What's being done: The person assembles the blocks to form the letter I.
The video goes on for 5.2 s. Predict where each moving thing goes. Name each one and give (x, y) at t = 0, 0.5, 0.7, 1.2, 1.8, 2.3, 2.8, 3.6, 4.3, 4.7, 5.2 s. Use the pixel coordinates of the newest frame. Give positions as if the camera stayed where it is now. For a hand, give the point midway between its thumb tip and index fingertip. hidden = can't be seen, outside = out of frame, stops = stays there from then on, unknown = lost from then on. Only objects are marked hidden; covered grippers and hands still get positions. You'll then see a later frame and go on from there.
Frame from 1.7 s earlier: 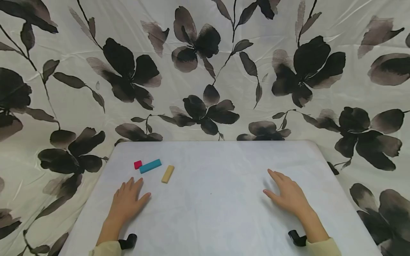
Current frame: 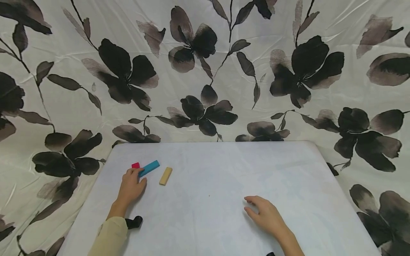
blue rectangular block: (149, 169) (152, 168) (153, 167) (155, 166) (155, 166) (154, 165) (152, 163) (158, 164) (170, 170) (177, 174) (183, 179)
left hand: (139, 172) (144, 173) (146, 172) (151, 166) (151, 165) (150, 164) (148, 162) (154, 162) (166, 169) (173, 174) (179, 178)
right hand: (238, 202) (230, 199) (226, 199) (217, 194) (213, 194) (209, 194) (209, 195) (212, 194) (214, 193) (218, 194) (226, 194)

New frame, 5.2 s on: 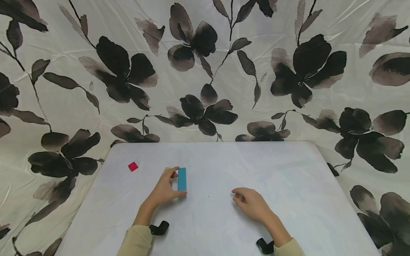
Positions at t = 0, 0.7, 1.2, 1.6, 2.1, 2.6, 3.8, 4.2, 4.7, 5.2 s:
blue rectangular block: (182, 179) (188, 184) (194, 185) (197, 185) (198, 185) (201, 185) (205, 182) stops
left hand: (178, 178) (184, 183) (189, 184) (193, 184) (194, 184) (196, 183) (200, 181) stops
right hand: (226, 195) (236, 198) (241, 196) (235, 195) (229, 196) (224, 193) (217, 187) (216, 187) (215, 187) (211, 186)

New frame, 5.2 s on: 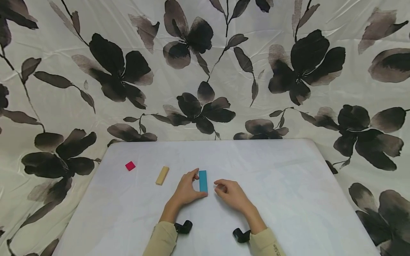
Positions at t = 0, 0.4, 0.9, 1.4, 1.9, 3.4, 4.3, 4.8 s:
left hand: (198, 180) (198, 180) (197, 180) (198, 181) (198, 181) (166, 172) (157, 176) (159, 175)
right hand: (209, 186) (206, 185) (202, 182) (200, 181) stops

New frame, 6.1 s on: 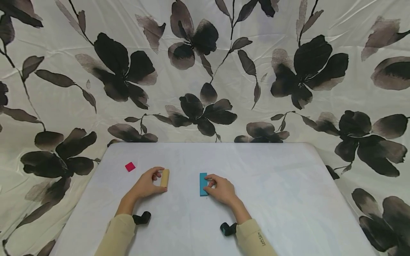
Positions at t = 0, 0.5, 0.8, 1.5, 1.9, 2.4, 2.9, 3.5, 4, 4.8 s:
natural wood rectangular block: (165, 178) (167, 182) (169, 186) (180, 193) (185, 198) (192, 201) (197, 204) (201, 206) (203, 206) (204, 206)
left hand: (161, 178) (164, 182) (166, 186) (176, 193) (182, 196) (188, 200) (193, 203) (197, 204) (199, 205) (200, 205)

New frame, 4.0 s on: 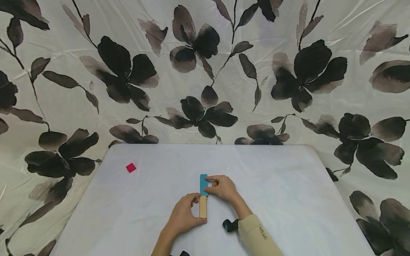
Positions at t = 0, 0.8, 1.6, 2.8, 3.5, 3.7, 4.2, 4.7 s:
right hand: (199, 183) (199, 183) (199, 183) (199, 184) (198, 184) (198, 185) (198, 193) (198, 196)

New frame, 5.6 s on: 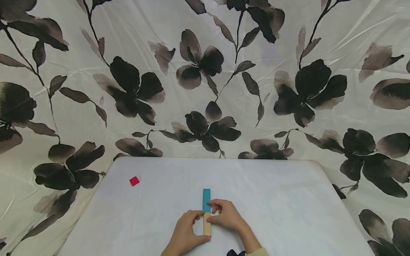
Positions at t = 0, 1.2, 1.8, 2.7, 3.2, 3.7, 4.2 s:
left hand: (202, 223) (201, 219) (201, 220) (197, 215) (160, 200) (137, 190) (126, 182)

